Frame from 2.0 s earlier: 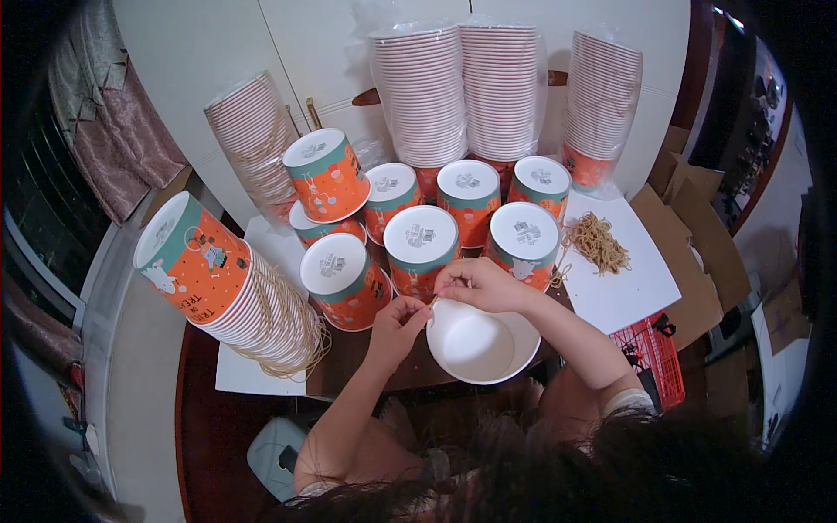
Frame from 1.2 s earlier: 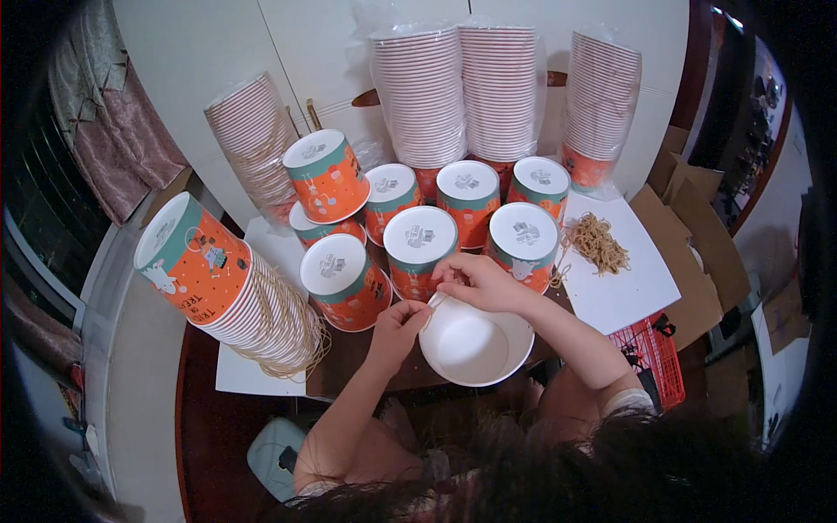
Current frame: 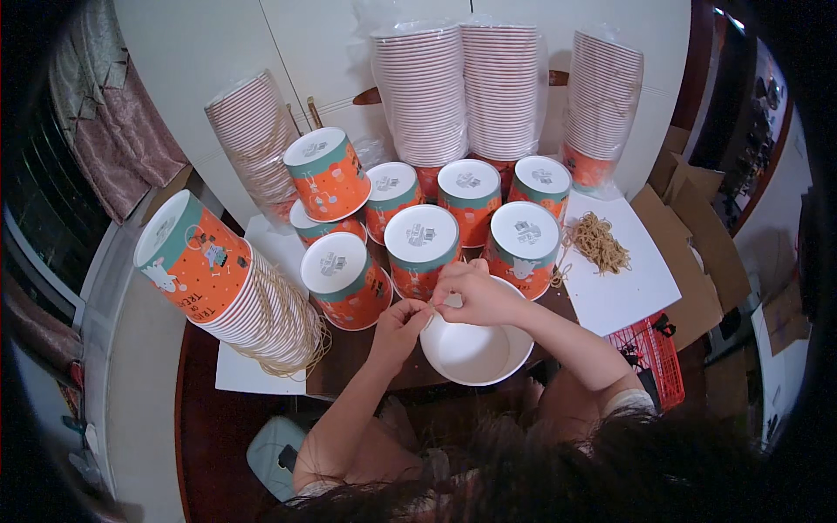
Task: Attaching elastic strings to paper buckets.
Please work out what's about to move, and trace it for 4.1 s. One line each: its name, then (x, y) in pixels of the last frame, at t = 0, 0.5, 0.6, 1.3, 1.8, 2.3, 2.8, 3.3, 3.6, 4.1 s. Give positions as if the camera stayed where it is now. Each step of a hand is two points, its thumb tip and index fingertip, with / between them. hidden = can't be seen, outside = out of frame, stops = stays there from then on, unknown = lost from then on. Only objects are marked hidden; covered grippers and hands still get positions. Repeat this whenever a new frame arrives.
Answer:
right hand: (443, 313)/(445, 309) (444, 312)/(445, 308) (445, 312)/(446, 308) (444, 312)/(446, 307) (450, 311)/(431, 296) (439, 309)/(438, 305) (434, 304)/(439, 305) (435, 300)/(436, 302) (433, 301)/(434, 302) (433, 306)/(433, 309)

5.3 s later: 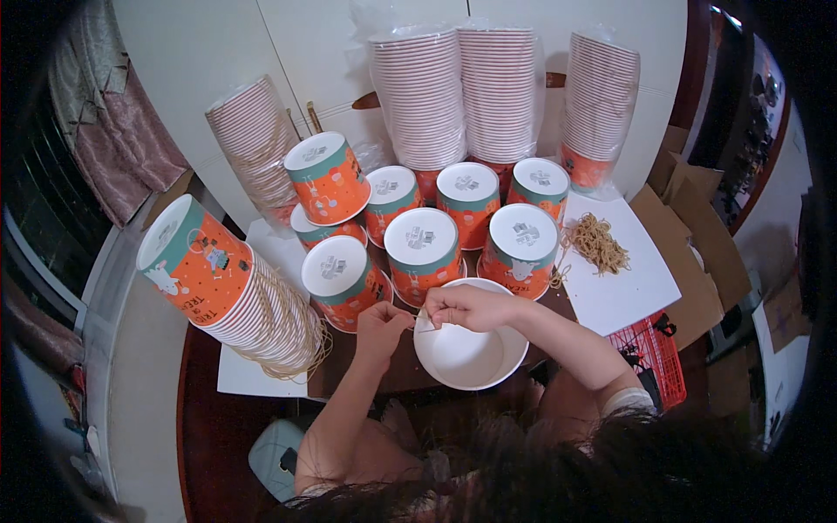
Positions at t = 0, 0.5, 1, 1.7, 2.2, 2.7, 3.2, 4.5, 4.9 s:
orange and teal paper bucket with white inside: (471, 343) (474, 337) (473, 337) (465, 343) (453, 346) (456, 335) (469, 330) (467, 321) (468, 313)
tan elastic string: (421, 327) (427, 301) (426, 300) (417, 310) (449, 276) (465, 266) (463, 297) (430, 295) (443, 330)
left hand: (409, 317)/(407, 317) (416, 319)/(413, 313) (424, 311)/(419, 307) (414, 318)/(406, 318) (411, 309)/(409, 305) (412, 293)/(412, 292) (429, 319)/(422, 307) (424, 319)/(423, 324) (444, 340)/(434, 336)
right hand: (436, 319)/(439, 320) (443, 297)/(440, 289) (433, 293)/(430, 291) (429, 299)/(427, 291) (498, 248)/(489, 236) (532, 231)/(524, 220) (552, 241)/(520, 201) (462, 285)/(438, 253) (450, 320)/(434, 304)

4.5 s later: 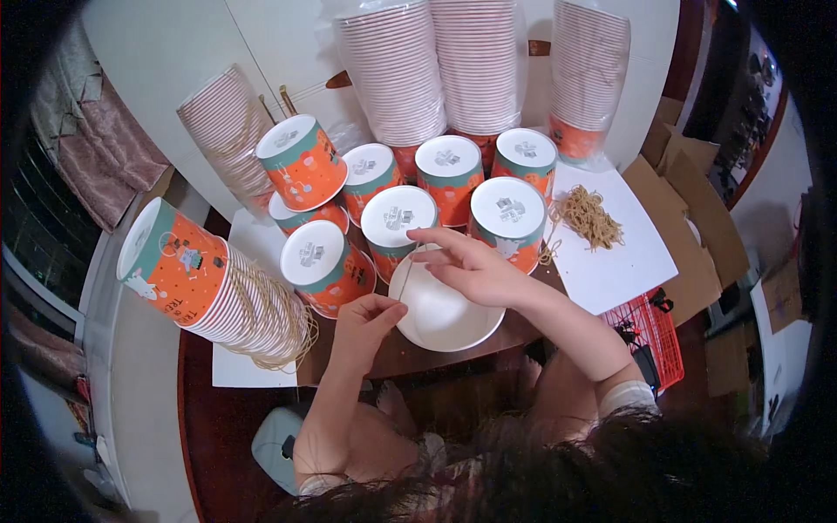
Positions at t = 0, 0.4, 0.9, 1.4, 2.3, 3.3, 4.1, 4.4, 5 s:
orange and teal paper bucket with white inside: (447, 306) (446, 298) (446, 297) (444, 305) (464, 283) (448, 286) stops
tan elastic string: (405, 281) (422, 317) (421, 321) (432, 303) (497, 261) (458, 265) (466, 264) (471, 261) (426, 316)
left hand: (401, 306)/(401, 310) (424, 326)/(413, 322) (419, 330)/(405, 330) (408, 354)/(413, 342) (415, 347)/(419, 343) (413, 348)/(415, 340) (423, 337)/(417, 333) (416, 335)/(414, 332) (398, 311)/(398, 304)
right hand: (438, 269)/(412, 237) (427, 307)/(411, 290) (423, 323)/(424, 319) (443, 300)/(438, 298) (439, 333)/(441, 328) (435, 339)/(435, 337) (442, 339)/(430, 330) (441, 335)/(428, 320) (446, 305)/(434, 303)

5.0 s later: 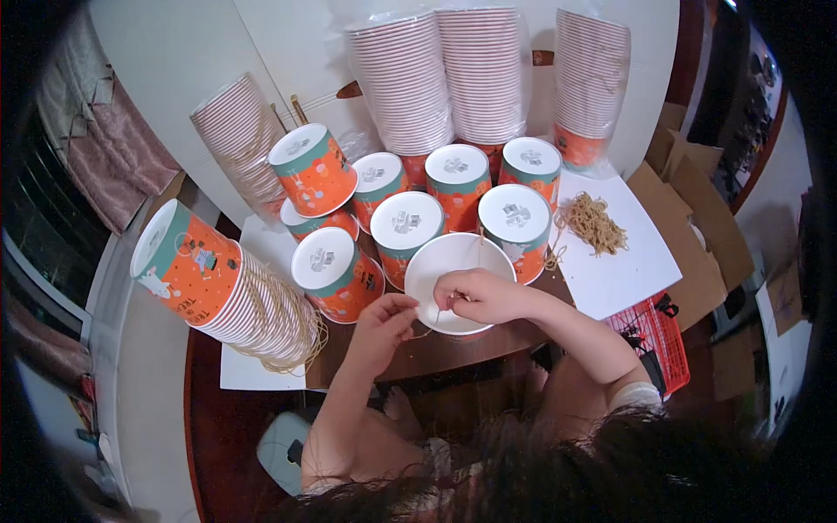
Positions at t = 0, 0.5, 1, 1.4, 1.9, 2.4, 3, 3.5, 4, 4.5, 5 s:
left hand: (409, 313)/(408, 306) (432, 319)/(429, 316) (419, 320)/(425, 308) (423, 312)/(426, 313) (422, 308)/(425, 307) (422, 308)/(427, 313) (423, 320)/(422, 315) (421, 318)/(412, 312) (426, 334)/(420, 325) (414, 320)/(414, 311) (422, 317)/(418, 312)
right hand: (456, 307)/(444, 305) (445, 307)/(438, 305) (444, 300)/(440, 298) (442, 300)/(430, 293) (446, 295)/(431, 299) (441, 310)/(442, 309) (433, 326)/(433, 311) (430, 321)/(427, 313) (430, 315)/(429, 307) (430, 315)/(427, 305) unknown

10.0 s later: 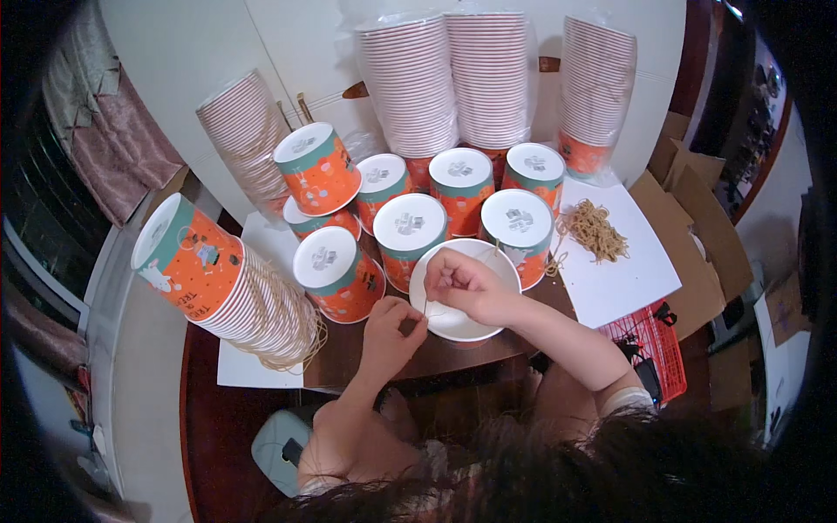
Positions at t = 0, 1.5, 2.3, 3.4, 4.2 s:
tan elastic string: (426, 303) (436, 314) (437, 304) (428, 334) (474, 270)
right hand: (434, 296)/(431, 286) (441, 295)/(440, 283) (450, 291)/(440, 281) (436, 342)/(445, 333) (431, 327)/(436, 319)

